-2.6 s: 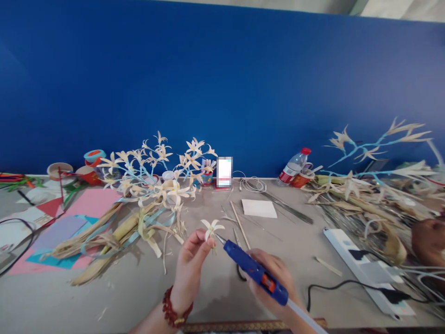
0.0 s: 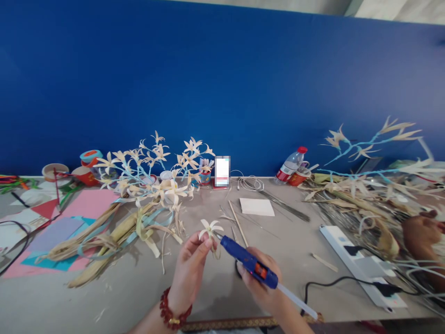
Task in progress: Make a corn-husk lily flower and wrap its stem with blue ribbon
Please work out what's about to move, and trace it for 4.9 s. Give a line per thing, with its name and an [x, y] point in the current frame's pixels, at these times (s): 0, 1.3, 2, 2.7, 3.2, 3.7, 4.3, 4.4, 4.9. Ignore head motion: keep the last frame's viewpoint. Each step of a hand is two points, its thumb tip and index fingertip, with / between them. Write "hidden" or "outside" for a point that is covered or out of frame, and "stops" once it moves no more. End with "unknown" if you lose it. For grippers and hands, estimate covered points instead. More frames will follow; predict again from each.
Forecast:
corn-husk lily flower: [210, 230] [179, 231] [191, 237] [219, 228] [220, 232] stops
blue hot glue gun: [249, 262] [267, 224] stops
left hand: [210, 239]/[209, 244] [182, 243]/[181, 241] [191, 245]/[191, 248] [220, 238]/[220, 245] [219, 239]/[219, 247] stops
right hand: [244, 269]/[243, 265] [249, 207]/[248, 204] [203, 188]/[203, 187] [241, 235]/[237, 238] [233, 236]/[227, 238] [232, 234]/[227, 236] stops

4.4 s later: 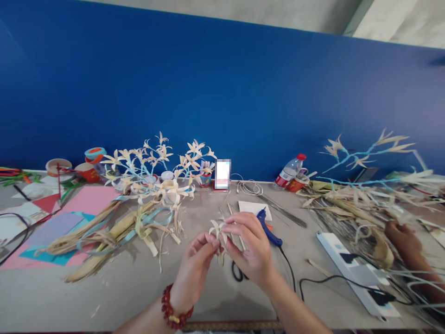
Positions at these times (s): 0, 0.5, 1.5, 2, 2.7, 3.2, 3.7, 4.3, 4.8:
corn-husk lily flower: [218, 231] [218, 232] [219, 234] [222, 239] [225, 244] [224, 239] [221, 235] stops
left hand: [218, 239]/[217, 247] [218, 240]/[217, 248] [218, 243]/[217, 250] [219, 247]/[218, 253] [222, 250]/[220, 257] [220, 246]/[219, 253] [218, 244]/[217, 248] stops
right hand: [229, 236]/[223, 233] [229, 236]/[223, 235] [230, 237]/[225, 236] [232, 243]/[228, 238] [234, 248]/[231, 240] [233, 244]/[230, 233] [234, 244]/[232, 246] [228, 243]/[224, 249] [228, 243]/[225, 250]

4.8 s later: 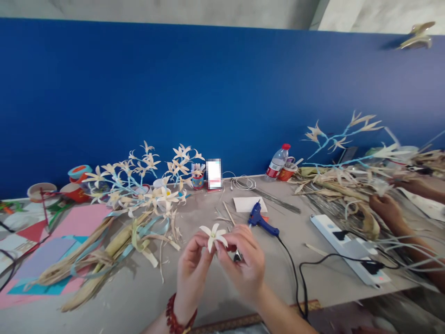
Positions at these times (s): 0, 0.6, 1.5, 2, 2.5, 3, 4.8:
corn-husk lily flower: [213, 237] [213, 237] [213, 237] [212, 238] [213, 239] [213, 240] [203, 239]
right hand: [221, 241]/[219, 249] [221, 243]/[218, 247] [221, 244]/[218, 249] [223, 246]/[219, 250] [222, 247]/[217, 251] [221, 247]/[218, 252] [227, 250]/[225, 228]

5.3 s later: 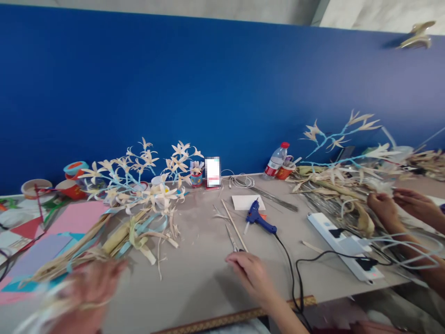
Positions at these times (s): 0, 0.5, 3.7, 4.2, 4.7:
corn-husk lily flower: [158, 264] [109, 295] [91, 286] [94, 283] [126, 251]
light blue ribbon: [124, 248] [124, 248] [157, 235] [150, 240] [207, 236]
curled corn-husk strip: [140, 242] [140, 242] [194, 202] hidden hidden
right hand: [233, 261]/[228, 265] [258, 260]/[256, 250] [202, 201]/[203, 203] [208, 215]/[208, 216] [230, 229]/[227, 230]

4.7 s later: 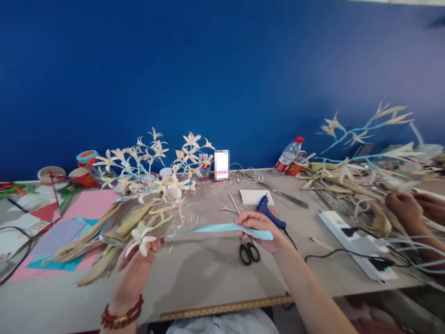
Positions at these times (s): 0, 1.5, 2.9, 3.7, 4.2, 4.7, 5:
corn-husk lily flower: [141, 239] [209, 231] [203, 229] [206, 230] [205, 228] [203, 223] [203, 217]
light blue ribbon: [219, 228] [169, 250] [171, 249] [171, 247] [170, 250] [168, 248] [169, 246]
left hand: [147, 250]/[150, 252] [211, 240]/[212, 242] [207, 239]/[206, 240] [209, 238]/[209, 241] [207, 236]/[207, 236] [205, 231]/[205, 234] [203, 227]/[203, 229]
right hand: [242, 223]/[239, 223] [230, 246]/[230, 255] [221, 238]/[228, 246] [222, 239]/[224, 240] [221, 245]/[223, 239] [226, 235]/[225, 237] [226, 238]/[227, 241]

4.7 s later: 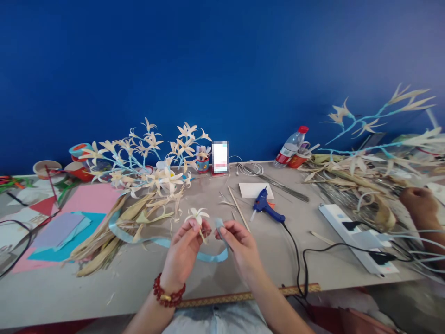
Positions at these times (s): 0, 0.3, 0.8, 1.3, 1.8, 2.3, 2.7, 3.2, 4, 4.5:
corn-husk lily flower: [197, 217] [198, 211] [212, 216] [214, 218] [213, 221] [214, 222] stops
left hand: [199, 225]/[199, 228] [197, 221]/[198, 223] [212, 225]/[209, 228] [213, 229]/[211, 230] [213, 231]/[211, 232] [215, 232]/[213, 235] [215, 233]/[215, 235] [215, 235]/[214, 238] [217, 236]/[217, 238] [215, 234]/[215, 231]

